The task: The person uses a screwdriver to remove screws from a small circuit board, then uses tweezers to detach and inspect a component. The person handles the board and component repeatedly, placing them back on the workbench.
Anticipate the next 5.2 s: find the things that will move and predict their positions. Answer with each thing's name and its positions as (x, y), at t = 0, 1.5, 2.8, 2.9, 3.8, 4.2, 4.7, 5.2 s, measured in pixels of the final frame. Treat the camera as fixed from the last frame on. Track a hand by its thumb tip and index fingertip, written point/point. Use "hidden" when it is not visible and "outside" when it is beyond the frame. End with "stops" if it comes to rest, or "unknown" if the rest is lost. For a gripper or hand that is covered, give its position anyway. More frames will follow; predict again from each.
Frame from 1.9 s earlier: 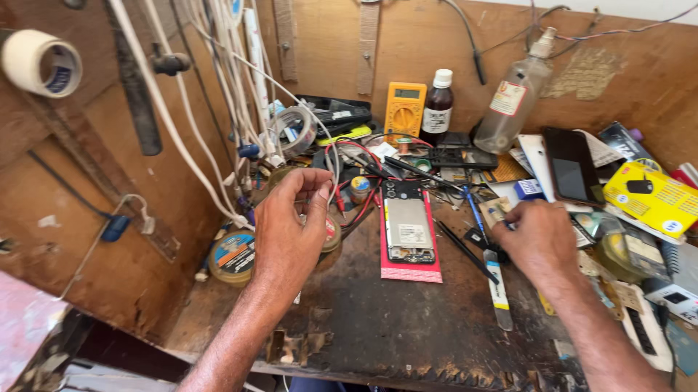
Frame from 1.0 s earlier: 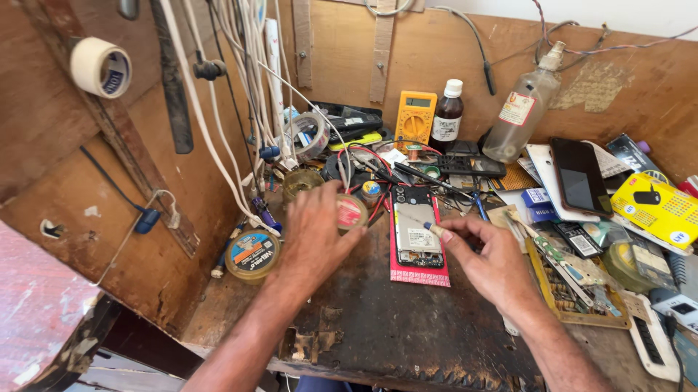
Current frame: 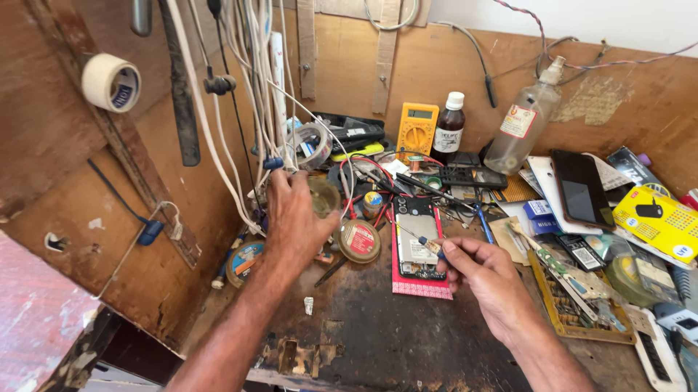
small screwdriver with dark blue handle: (442, 252) (414, 231) (436, 238) (438, 236) (490, 286) (483, 288) (481, 298) (482, 295)
open round jar of brown flux: (321, 198) (369, 228) (375, 232) (369, 227) (314, 205) stops
left hand: (336, 215)/(305, 175) (387, 244)/(363, 199) (390, 253)/(369, 202) (383, 249)/(360, 199) (390, 247)/(389, 232) (412, 270)/(410, 270) stops
right hand: (448, 247)/(437, 251) (400, 229)/(401, 221) (425, 238)/(420, 230) (433, 239)/(428, 229) (477, 292)/(476, 274) (471, 295)/(470, 278) (473, 305)/(468, 287) (476, 304)/(471, 283)

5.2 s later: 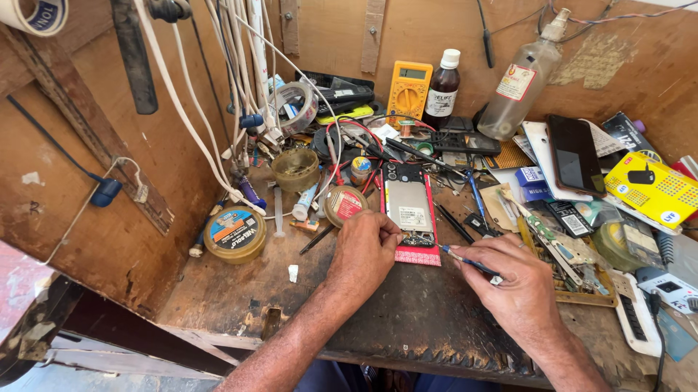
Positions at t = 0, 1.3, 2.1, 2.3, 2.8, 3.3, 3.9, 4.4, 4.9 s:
small screwdriver with dark blue handle: (467, 260) (464, 259) (468, 258) (467, 259) (465, 264) (464, 266) (534, 223) (537, 227) (521, 226)
left hand: (396, 237)/(392, 238) (395, 239)/(391, 240) (391, 236)/(390, 235) (389, 237)/(389, 236) (398, 234)/(393, 213) (396, 234)/(390, 213) (361, 203)/(360, 194) (371, 189)/(372, 184) (423, 216)/(422, 196)
right hand: (461, 269)/(456, 248) (455, 264)/(453, 254) (452, 259)/(453, 244) (451, 261)/(452, 247) (449, 268)/(449, 249) (452, 267)/(451, 250) (519, 226)/(532, 219) (516, 225)/(530, 225) (619, 248)/(614, 246)

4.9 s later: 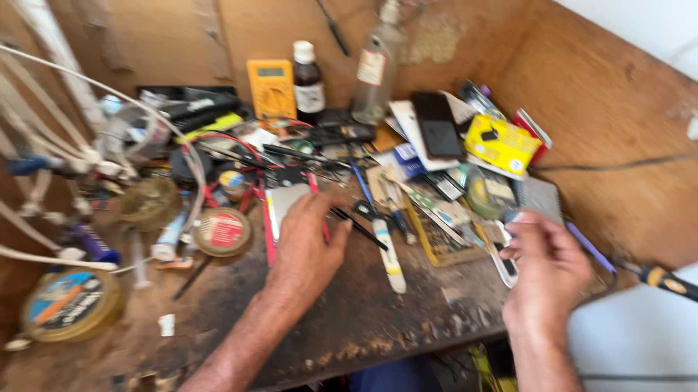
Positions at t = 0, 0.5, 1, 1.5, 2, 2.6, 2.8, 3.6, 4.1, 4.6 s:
purple-handled soldering iron: (587, 245) (587, 245) (487, 243) (422, 241) (406, 252) (405, 255) stops
left hand: (345, 226)/(340, 206) (346, 203)/(343, 191) (328, 208)/(327, 202) (317, 234)/(316, 230) (319, 240)/(318, 239) stops
right hand: (529, 219)/(526, 217) (663, 267)/(657, 271) (668, 256)/(665, 248) (425, 232)/(425, 225) (404, 248)/(399, 239) stops

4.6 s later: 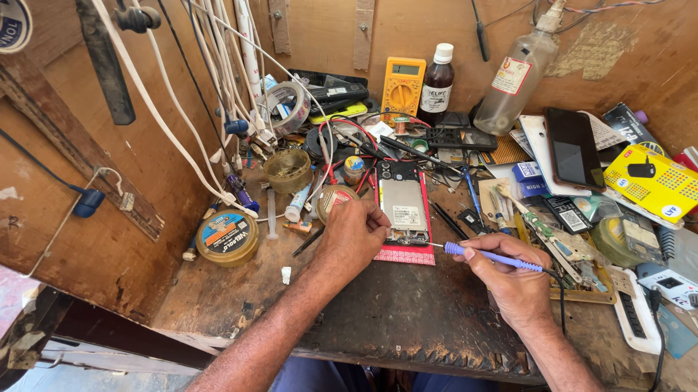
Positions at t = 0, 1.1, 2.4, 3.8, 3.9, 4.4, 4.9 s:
left hand: (383, 228)/(382, 227) (387, 230)/(385, 227) (392, 240)/(390, 238) stops

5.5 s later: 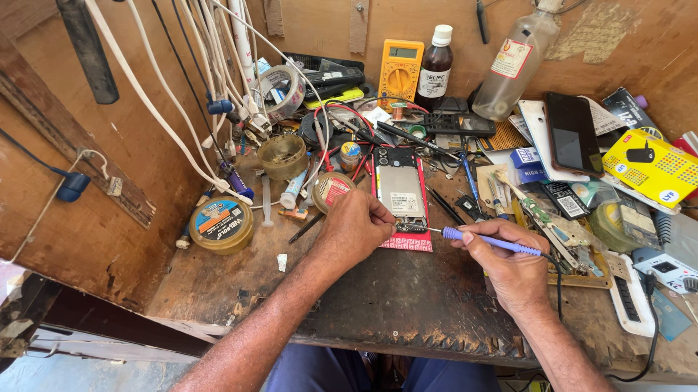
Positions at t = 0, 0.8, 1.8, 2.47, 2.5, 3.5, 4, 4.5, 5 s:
purple-handled soldering iron: (485, 240) (490, 238) (569, 223) outside outside outside outside outside outside
left hand: (390, 229)/(386, 225) (390, 228)/(387, 225) (391, 231)/(388, 224) (396, 218)/(396, 210) (397, 214)/(396, 205) (509, 202)/(506, 198) (489, 192)/(482, 189) (411, 179)/(418, 178) (394, 230)/(395, 215)
right hand: (466, 239)/(464, 230) (472, 236)/(469, 227) (552, 209)/(552, 203) outside outside outside outside outside (483, 230)/(479, 220)

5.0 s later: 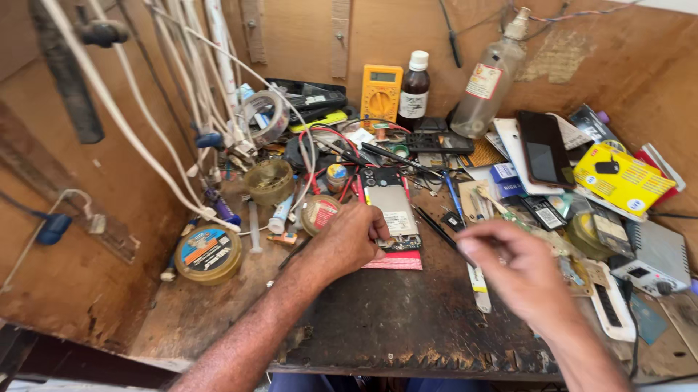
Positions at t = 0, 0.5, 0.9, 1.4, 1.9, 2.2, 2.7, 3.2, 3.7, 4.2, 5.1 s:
left hand: (380, 252)/(381, 237) (382, 253)/(379, 238) (383, 255)/(380, 239) (382, 256)/(378, 242) (381, 255)/(379, 242) (381, 255)/(379, 242) (380, 255)/(379, 242) (383, 254)/(380, 237) (382, 252)/(376, 237) (382, 229)/(360, 216) (418, 225)/(360, 194)
right hand: (465, 249)/(461, 239) (400, 263)/(393, 238) (399, 262)/(394, 240) (396, 263)/(399, 246) (396, 263)/(391, 242) (394, 263)/(393, 245) (396, 262)/(389, 243) (437, 219)/(442, 212) (438, 234)/(450, 232) (536, 204)/(534, 200) (516, 237)/(524, 235)

